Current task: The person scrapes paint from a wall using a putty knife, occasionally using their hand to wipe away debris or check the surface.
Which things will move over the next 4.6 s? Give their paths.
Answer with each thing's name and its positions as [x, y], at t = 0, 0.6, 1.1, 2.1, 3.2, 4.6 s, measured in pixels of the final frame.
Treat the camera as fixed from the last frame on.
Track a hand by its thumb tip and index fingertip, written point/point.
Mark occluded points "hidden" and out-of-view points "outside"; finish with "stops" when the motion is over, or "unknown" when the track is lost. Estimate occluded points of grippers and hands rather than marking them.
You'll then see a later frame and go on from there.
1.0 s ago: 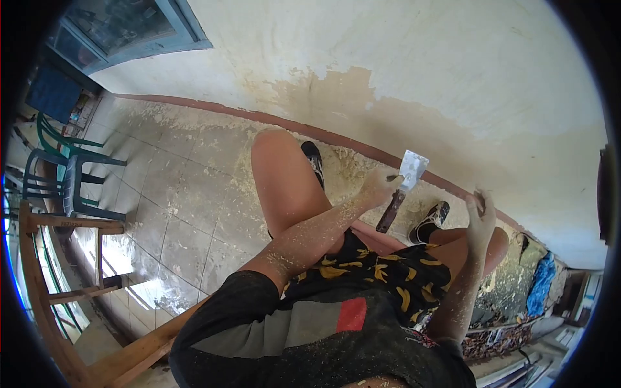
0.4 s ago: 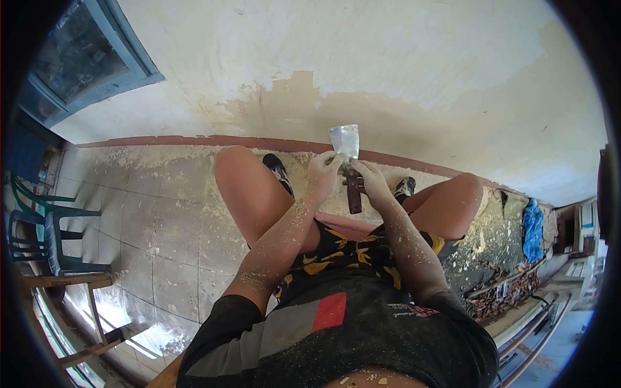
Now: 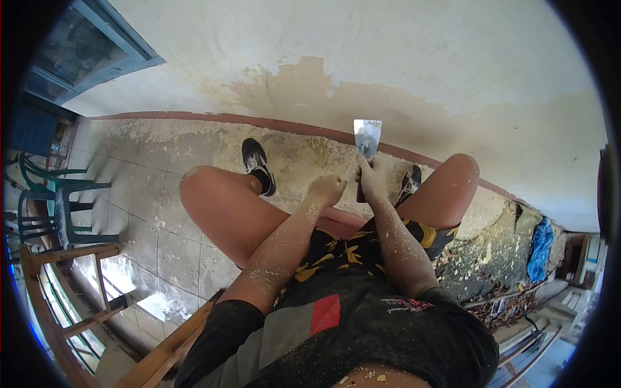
putty knife with dark handle: [366, 155] [340, 145] [323, 158] [280, 160] [257, 150] [249, 130]
pink plastic stool: [342, 221] [321, 215] [304, 221] [280, 213] [245, 196] [245, 196]
left hand: [344, 182]/[337, 181] [320, 209]/[308, 205] [305, 211]/[298, 209] [279, 206]/[276, 207] [243, 159]/[249, 164] [252, 122]/[257, 131]
right hand: [358, 155]/[357, 161] [332, 147]/[332, 150] [314, 159]/[316, 160] [275, 159]/[279, 163] [254, 146]/[253, 153] [245, 132]/[244, 134]

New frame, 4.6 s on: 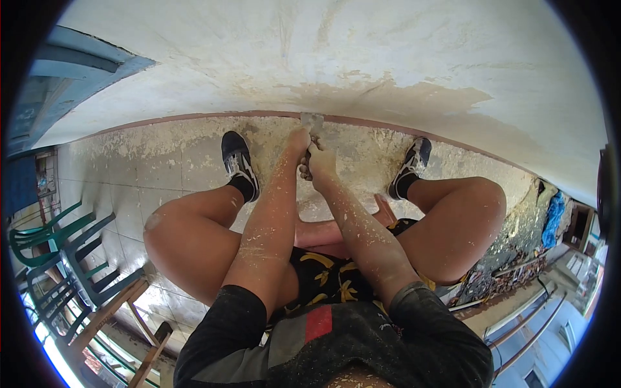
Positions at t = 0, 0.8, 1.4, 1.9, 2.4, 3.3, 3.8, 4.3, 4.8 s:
putty knife with dark handle: [310, 139] [303, 139] [300, 133] [303, 144] [292, 139] [252, 142] [258, 151] [266, 150] [273, 145]
left hand: [308, 124]/[317, 136] [302, 121]/[312, 131] [300, 115]/[307, 130] [297, 124]/[303, 134] [290, 121]/[303, 133] [254, 114]/[263, 117] [257, 125]/[264, 141] [265, 127]/[268, 138] [267, 125]/[279, 133]
right hand: [311, 147]/[307, 149] [304, 150]/[299, 155] [298, 139]/[295, 147] [299, 147]/[297, 154] [293, 149]/[289, 155] [245, 156]/[244, 161] [248, 163]/[248, 168] [256, 161]/[256, 164] [264, 153]/[264, 158]

